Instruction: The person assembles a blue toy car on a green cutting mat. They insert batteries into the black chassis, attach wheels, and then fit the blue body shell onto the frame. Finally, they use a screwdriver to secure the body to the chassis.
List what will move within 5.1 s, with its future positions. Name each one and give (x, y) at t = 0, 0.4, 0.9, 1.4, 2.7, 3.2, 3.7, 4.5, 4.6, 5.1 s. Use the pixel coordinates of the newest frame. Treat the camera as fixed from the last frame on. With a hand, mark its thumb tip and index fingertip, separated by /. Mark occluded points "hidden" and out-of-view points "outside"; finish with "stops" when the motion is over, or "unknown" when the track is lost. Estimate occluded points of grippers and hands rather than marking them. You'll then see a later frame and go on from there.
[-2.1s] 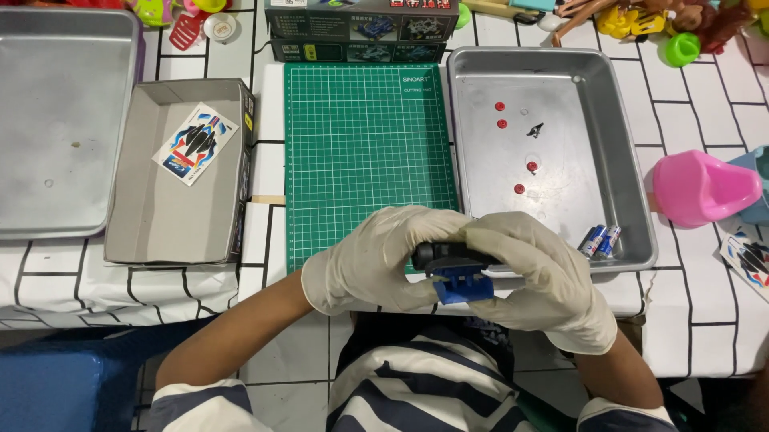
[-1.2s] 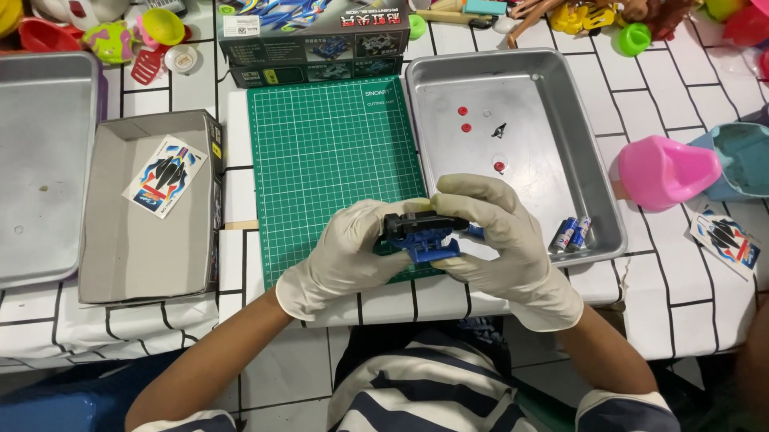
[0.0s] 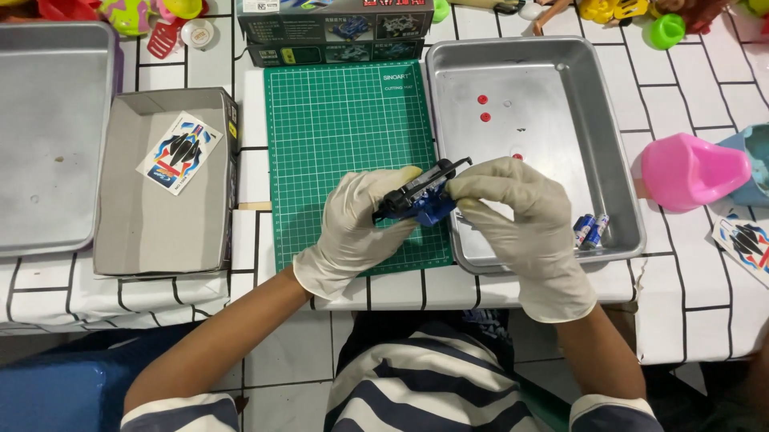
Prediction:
blue toy car with black chassis: (421, 197) (419, 198) (422, 201) (425, 196) (426, 198) (431, 200) (425, 198) (425, 227) (422, 229) (422, 215)
left hand: (427, 206)/(414, 171) (421, 205)/(415, 173) (428, 204)/(415, 174) (429, 202)/(420, 171) (428, 207)/(427, 170) (412, 197)/(422, 176) (414, 194)/(421, 171) (413, 218)/(431, 195) (409, 216)/(432, 205) (422, 219)/(418, 181)
right hand: (454, 193)/(452, 184) (444, 196)/(439, 189) (454, 192)/(454, 189) (446, 194)/(444, 187) (443, 193)/(472, 175) (447, 200)/(468, 181) (464, 209)/(463, 180) (441, 230)/(438, 174) (435, 227)/(440, 187) (436, 219)/(447, 159)

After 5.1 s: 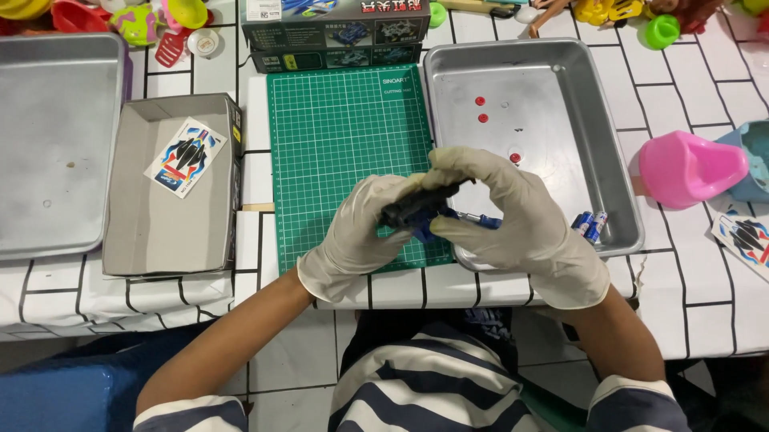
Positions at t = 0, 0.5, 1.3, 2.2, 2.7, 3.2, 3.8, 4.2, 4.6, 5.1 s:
blue toy car with black chassis: (421, 211) (389, 168) (379, 197) (370, 206) (351, 216) (364, 215) (363, 215) (376, 209) (398, 209) (382, 224)
small red roller: (514, 157) (514, 157) (504, 150) (440, 195) (422, 272) (418, 219) (417, 219) (428, 235) (432, 246) (403, 274)
small red roller: hidden (500, 160) (500, 160) (500, 160) (500, 160) (500, 160) (500, 160) (500, 160) (470, 192) (437, 229)
left hand: (421, 216)/(416, 178) (407, 172)/(381, 149) (409, 197)/(392, 182) (381, 238)/(352, 183) (343, 248)/(336, 206) (356, 234)/(360, 188) (351, 234)/(359, 184) (361, 223)/(382, 175) (400, 235)/(420, 180) (360, 236)/(415, 214)
right hand: (434, 215)/(442, 156) (524, 146)/(521, 121) (511, 150)/(508, 134) (444, 198)/(442, 171) (431, 278)/(422, 257) (425, 227)/(424, 201) (425, 234)/(427, 202) (540, 158)/(538, 138) (539, 135)/(529, 122) (441, 234)/(442, 212)

